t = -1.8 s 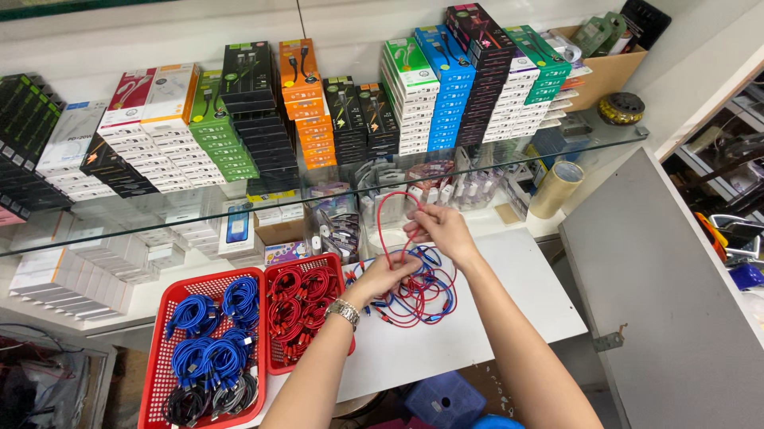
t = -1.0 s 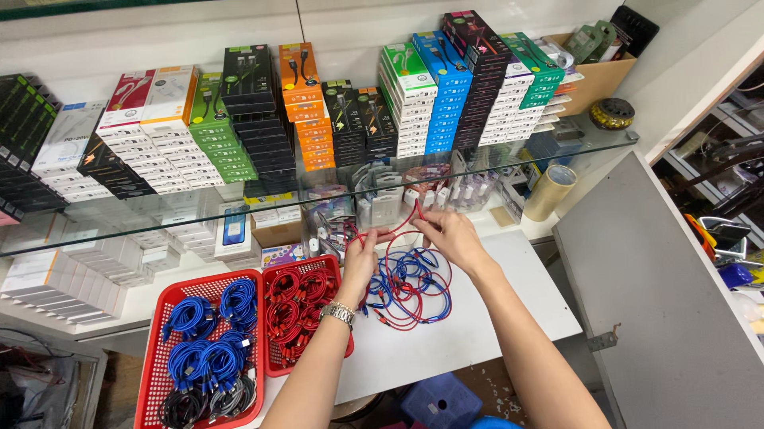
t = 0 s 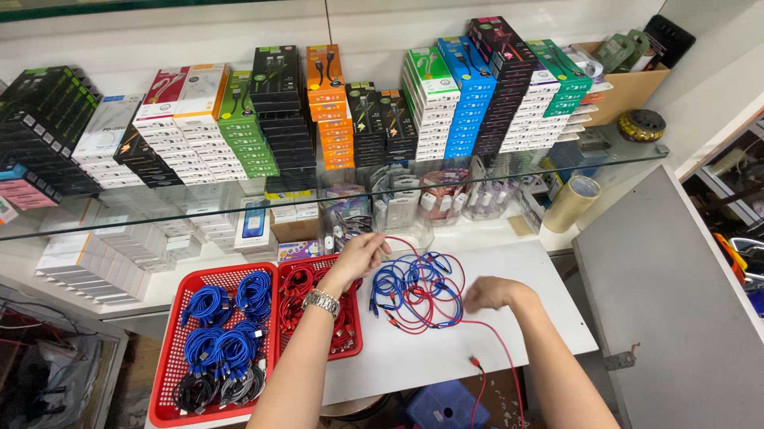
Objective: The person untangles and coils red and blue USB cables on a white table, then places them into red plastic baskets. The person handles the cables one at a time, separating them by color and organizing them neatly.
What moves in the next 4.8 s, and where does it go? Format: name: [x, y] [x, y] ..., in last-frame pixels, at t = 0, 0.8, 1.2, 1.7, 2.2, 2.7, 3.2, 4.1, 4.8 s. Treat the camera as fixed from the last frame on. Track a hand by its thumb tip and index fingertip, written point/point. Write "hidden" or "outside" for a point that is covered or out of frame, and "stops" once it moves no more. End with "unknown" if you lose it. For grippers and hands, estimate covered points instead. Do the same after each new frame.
red braided USB cable: [406, 256] [391, 232] [357, 265] [395, 245] [390, 268] [397, 241] [408, 263] [404, 265] [406, 286]
left hand: [383, 235]/[387, 254] [356, 230]/[366, 240] [356, 220]/[366, 226] [384, 238]/[383, 250] [386, 251]/[389, 261] [384, 220]/[399, 222] [409, 253]/[410, 273] [398, 247]/[400, 265] [405, 275]/[392, 285]
right hand: [464, 304]/[459, 297] [448, 238]/[443, 246] [368, 312]/[369, 329] [430, 225]/[424, 230] [405, 261]/[396, 272] [406, 265]/[398, 272] [449, 231]/[437, 241] [442, 249]/[434, 257] [413, 283]/[407, 282]

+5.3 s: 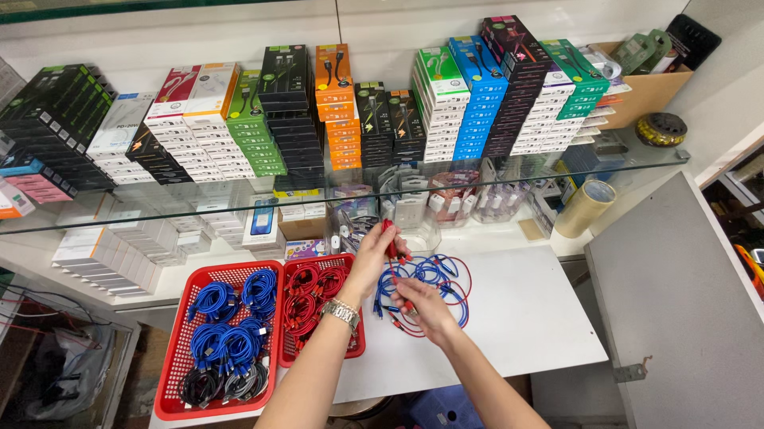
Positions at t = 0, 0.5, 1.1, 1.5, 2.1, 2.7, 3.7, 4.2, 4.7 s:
red braided USB cable: [393, 248] [397, 263] [410, 273] [401, 280] [358, 288] [306, 310] [301, 315] stops
blue braided USB cable: [424, 274] [424, 274] [424, 274] [424, 274] [424, 274] [424, 274] [403, 267] [411, 266] [437, 233]
left hand: [393, 228]/[401, 235] [401, 257]/[401, 265] [400, 272]/[407, 260] [395, 280]/[400, 270] [361, 281]/[351, 272] [289, 314]/[286, 306] [370, 286]/[369, 281] [396, 285]/[394, 283] [416, 265]/[412, 253]
right hand: [401, 287]/[397, 283] [407, 269]/[406, 261] [412, 274]/[407, 265] [408, 280]/[403, 274] [373, 280]/[366, 274] [318, 297]/[318, 291] [388, 280]/[389, 274] [420, 297]/[416, 280] [442, 233]/[443, 231]

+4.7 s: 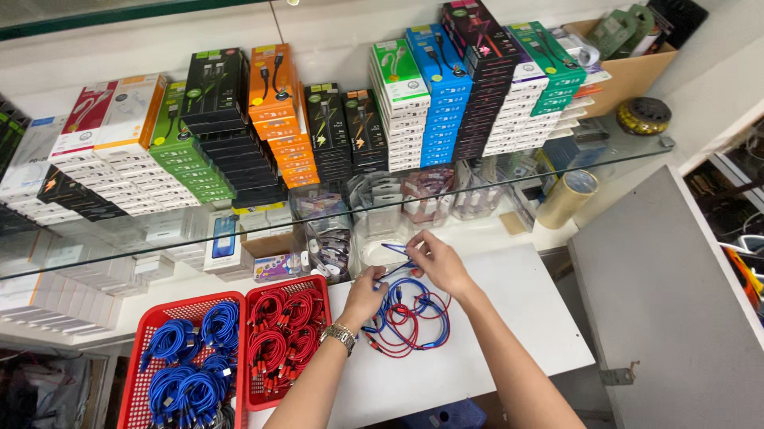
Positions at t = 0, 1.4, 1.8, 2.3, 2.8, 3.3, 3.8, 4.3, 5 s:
blue braided USB cable: [400, 261] [418, 290] [404, 285] [380, 272] [395, 287] [383, 267] [365, 260] [397, 287] [383, 277]
left hand: [387, 285]/[383, 270] [403, 277]/[410, 282] [412, 302]/[419, 297] [386, 273]/[397, 277] [398, 280]/[406, 285] [369, 265]/[382, 260] [345, 252]/[363, 255] [385, 274]/[401, 287] [365, 260]/[374, 267]
right hand: [410, 253]/[412, 250] [445, 285]/[437, 290] [428, 269]/[422, 268] [413, 297]/[410, 282] [418, 281]/[422, 274] [429, 281]/[415, 279] [462, 295]/[453, 295] [428, 277]/[416, 275] [454, 278]/[447, 273]

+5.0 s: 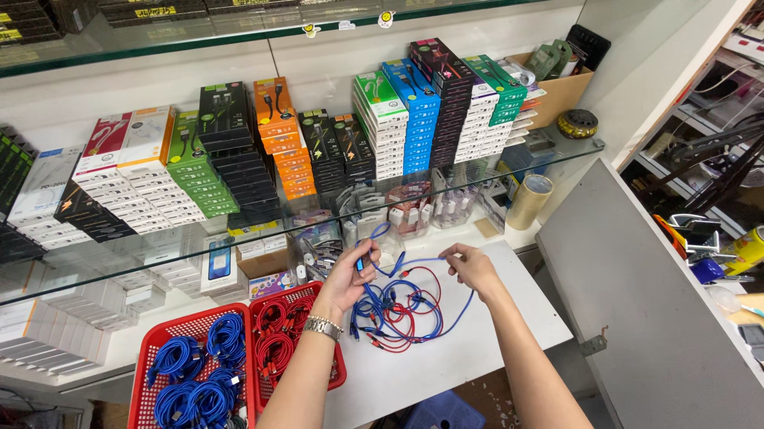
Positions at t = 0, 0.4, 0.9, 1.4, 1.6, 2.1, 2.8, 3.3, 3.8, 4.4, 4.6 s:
blue braided USB cable: [387, 257] [386, 269] [384, 261] [375, 265] [373, 257] [367, 250] [360, 281] [376, 265] [347, 270] [335, 261] [323, 255]
left hand: [370, 244]/[378, 249] [383, 246]/[388, 251] [296, 247]/[309, 253] [363, 248]/[381, 256] [347, 250]/[353, 270] [348, 264]/[357, 283] [356, 272]/[362, 277] [363, 248]/[377, 249] [357, 276]/[352, 273] [326, 275]/[317, 274] [314, 267]/[306, 268]
right hand: [445, 261]/[438, 259] [391, 304]/[383, 291] [474, 267]/[475, 280] [393, 273]/[389, 259] [424, 263]/[421, 271] [406, 233]/[402, 235] [374, 272]/[371, 283] [374, 279]/[369, 284] [388, 298]/[380, 292] [446, 274]/[450, 274] [464, 270]/[471, 263]

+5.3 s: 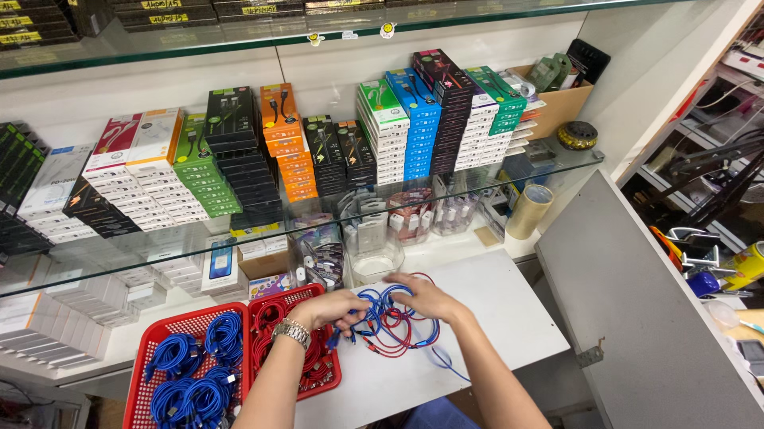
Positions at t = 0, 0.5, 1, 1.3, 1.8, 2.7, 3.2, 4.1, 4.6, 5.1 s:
blue braided USB cable: [362, 311] [351, 290] [360, 299] [362, 268] [323, 266] [327, 239] [363, 297] [343, 290] [360, 295] [363, 302]
left hand: [367, 304]/[357, 318] [335, 260]/[346, 262] [356, 282]/[352, 308] [349, 251]/[359, 261] [338, 276]/[330, 278] [327, 228]/[338, 226] [363, 285]/[364, 303] [335, 277]/[351, 292] [352, 282]/[360, 295] [366, 300]/[366, 297]
right hand: [394, 299]/[387, 281] [350, 304]/[344, 319] [381, 282]/[373, 290] [381, 283]/[369, 287] [379, 312]/[379, 310] [360, 310]/[364, 321] [398, 277]/[394, 280] [362, 295]/[361, 295] [363, 290]/[363, 285] [370, 302]/[361, 292]

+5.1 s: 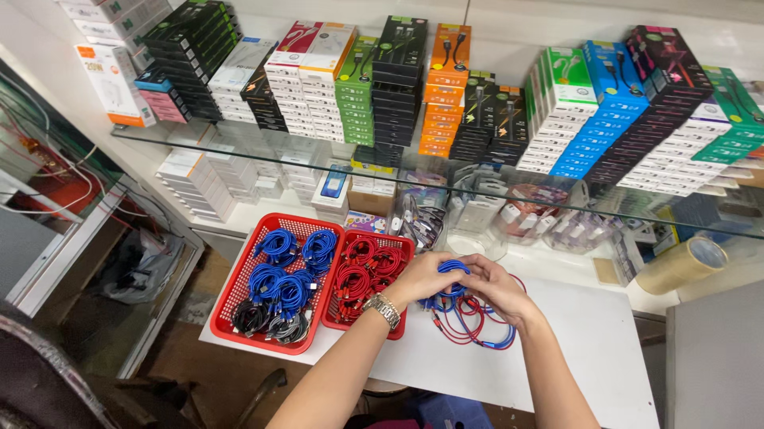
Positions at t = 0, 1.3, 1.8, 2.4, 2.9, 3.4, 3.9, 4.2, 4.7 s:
blue braided USB cable: [451, 274] [324, 243] [285, 244] [327, 244] stops
red braided USB cable: [466, 315] [466, 315] [466, 315] [466, 315] [466, 315] [478, 310] [497, 282] [514, 274] [482, 267]
left hand: [460, 274]/[460, 271] [304, 244]/[302, 239] [262, 239]/[260, 238] [330, 231]/[328, 226] [449, 266]/[450, 263] [466, 292]/[466, 294] [488, 266]/[487, 276] [490, 250]/[486, 263] [486, 245]/[489, 258]
right hand: [462, 278]/[456, 265] [334, 237]/[330, 227] [293, 236]/[292, 228] [331, 228]/[330, 220] [467, 276]/[466, 271] [476, 325]/[479, 311] [505, 291]/[508, 279] [539, 266]/[526, 271] [511, 279]/[506, 267]

